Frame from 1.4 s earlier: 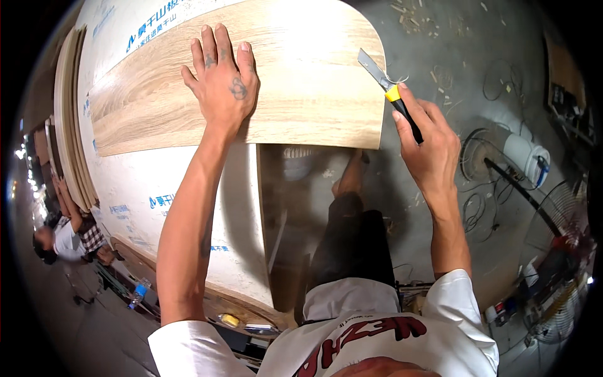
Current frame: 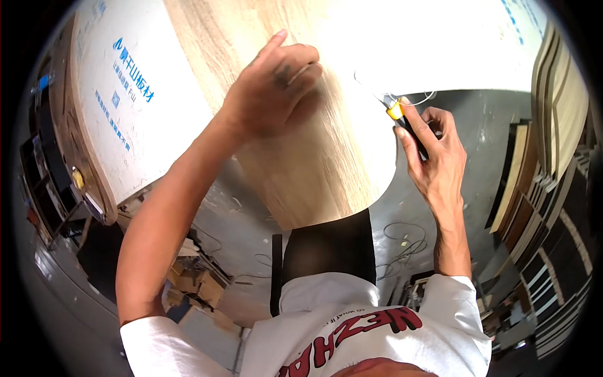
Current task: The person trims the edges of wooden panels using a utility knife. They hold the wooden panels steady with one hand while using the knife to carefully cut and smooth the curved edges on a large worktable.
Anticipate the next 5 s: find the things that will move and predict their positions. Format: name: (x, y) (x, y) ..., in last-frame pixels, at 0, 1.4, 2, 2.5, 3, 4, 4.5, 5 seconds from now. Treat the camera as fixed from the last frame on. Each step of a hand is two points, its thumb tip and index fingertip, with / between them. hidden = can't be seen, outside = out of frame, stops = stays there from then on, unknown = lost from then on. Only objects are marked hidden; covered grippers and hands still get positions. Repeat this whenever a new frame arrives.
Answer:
light wood panel with one rounded corner: (287, 66) (256, 1) (258, 8) (273, 44) (277, 66) (293, 86) (292, 78) (287, 67)
yellow and black utility knife: (396, 112) hidden (526, 82) (352, 247) (410, 149) (385, 224) (419, 190) (460, 141)
left hand: (314, 96)/(323, 68) (319, 121)/(324, 111) (325, 105)/(342, 78) (340, 101)/(371, 78) (350, 72)/(364, 30) (358, 77)/(380, 33) (358, 79)/(370, 32) (355, 82)/(369, 36)

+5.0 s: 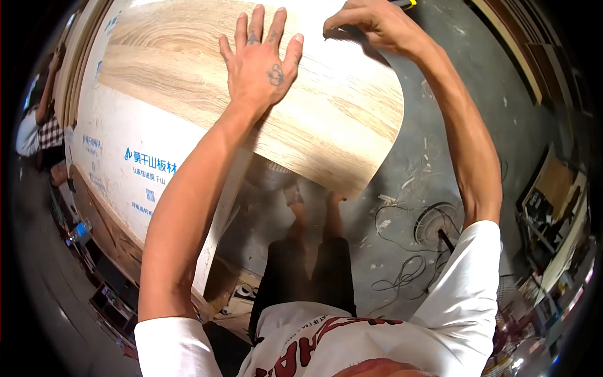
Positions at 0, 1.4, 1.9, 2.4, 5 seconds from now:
light wood panel with one rounded corner: (250, 75) (252, 83) (218, 101) (269, 79) (247, 143)
yellow and black utility knife: (394, 5) (423, 108) hidden hidden hidden
left hand: (298, 44)/(276, 15) (178, 93)/(151, 102) (185, 48)/(159, 45) (252, 43)/(227, 15) (264, 22)/(241, 4)
right hand: (364, 32)/(334, 24) (415, 100)/(410, 78) (317, 226)/(303, 216) (264, 262)/(252, 253) (247, 269)/(241, 264)

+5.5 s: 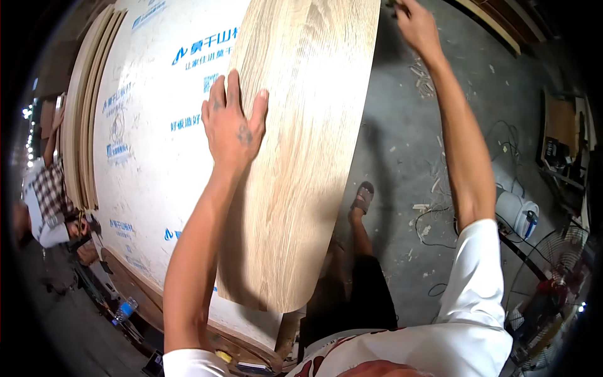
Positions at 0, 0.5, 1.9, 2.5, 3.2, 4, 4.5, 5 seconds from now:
light wood panel with one rounded corner: (297, 132) (302, 130) (279, 139) (289, 127) (286, 139) (285, 139) (257, 140) (290, 143)
yellow and black utility knife: hidden hidden (400, 307) (437, 250) (373, 50) (367, 44) (396, 98) (358, 277)
left hand: (263, 95)/(231, 73) (260, 101)/(231, 79) (338, 233)/(328, 198) (318, 228)/(323, 199) (302, 273)/(307, 268) (304, 284)/(309, 270) (351, 262)/(356, 261) (274, 232)/(241, 217)
right hand: (398, 7)/outside outside (409, 300)/(413, 290) (427, 241)/(422, 238) (349, 36)/(352, 46) (345, 43)/(343, 43) (383, 80)/(381, 74) (367, 261)/(358, 264)

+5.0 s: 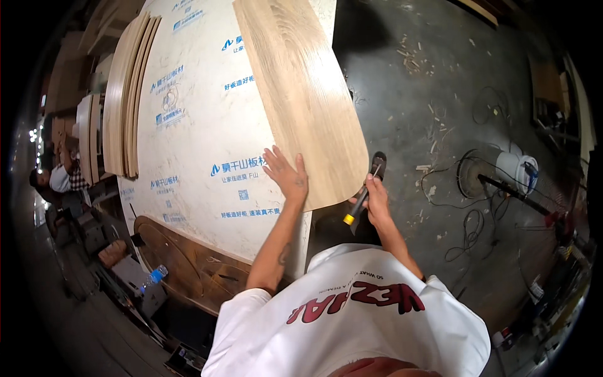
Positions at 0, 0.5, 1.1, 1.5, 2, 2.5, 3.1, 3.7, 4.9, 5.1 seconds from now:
light wood panel with one rounded corner: (303, 99) (298, 86) (296, 99) (296, 96) (295, 83) (295, 67) (289, 64) (295, 91) (296, 99) (293, 97)
yellow and black utility knife: (366, 191) (381, 132) (394, 106) (389, 163) (394, 152) (423, 241) (384, 84) (354, 111) (397, 136) (423, 89)
left hand: (297, 157)/(272, 148) (302, 121)/(289, 105) (299, 119)/(286, 105) (298, 118)/(284, 104) unknown
right hand: (369, 174)/(364, 181) (389, 115)/(385, 118) (369, 106)/(359, 98) (370, 161)/(356, 152) (371, 149)/(359, 138) (436, 230)/(439, 222) (366, 80)/(365, 85) (333, 109)/(334, 109) (387, 142)/(388, 139) (415, 90)/(419, 89)

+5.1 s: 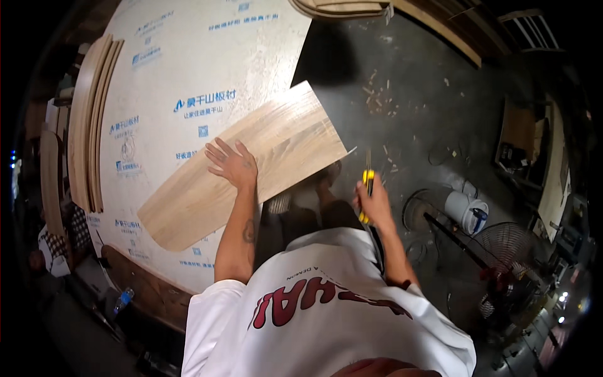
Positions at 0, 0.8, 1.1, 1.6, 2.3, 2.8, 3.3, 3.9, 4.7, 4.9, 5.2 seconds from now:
light wood panel with one rounded corner: (245, 165) (250, 168) (246, 169) (239, 170) (231, 172) (228, 168) (218, 242) (228, 203) (242, 191) (244, 182) (248, 173)
yellow and black utility knife: (367, 181) (359, 167) (363, 169) (355, 184) (349, 168) (361, 148) (387, 256) (368, 209) (321, 262) (333, 278) (313, 310)
right hand: (359, 184)/(364, 179) (361, 174)/(364, 174) (363, 180)/(367, 179) (359, 192)/(362, 184) (338, 165)/(343, 150) (350, 143)/(351, 140) (370, 250)/(372, 245) (361, 212)/(367, 201) (312, 264)/(313, 259) (323, 278)/(321, 276) (309, 313)/(311, 311)

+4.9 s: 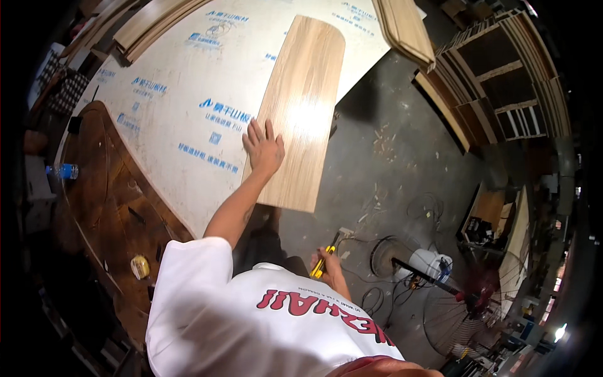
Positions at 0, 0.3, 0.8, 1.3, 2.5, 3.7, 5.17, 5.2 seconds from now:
light wood panel with one rounded corner: (298, 111) (301, 115) (300, 120) (297, 126) (300, 129) (300, 107) (316, 57) (316, 57)
yellow and black utility knife: (329, 252) (286, 296) (314, 229) (317, 231) (321, 207) (346, 75) (347, 44) (346, 43)
left hand: (278, 137)/(264, 121) (283, 136)/(274, 117) (286, 133)/(275, 114) (287, 133)/(275, 115) (288, 137)/(275, 116) (285, 151)/(271, 128) (305, 51)/(287, 39) (304, 51)/(286, 40)
right hand: (318, 249)/(315, 249) (282, 298)/(282, 297) (308, 241)/(320, 228) (313, 242)/(323, 231) (319, 217)/(327, 206) (345, 80)/(350, 75) (350, 50)/(348, 40) (350, 49)/(348, 40)

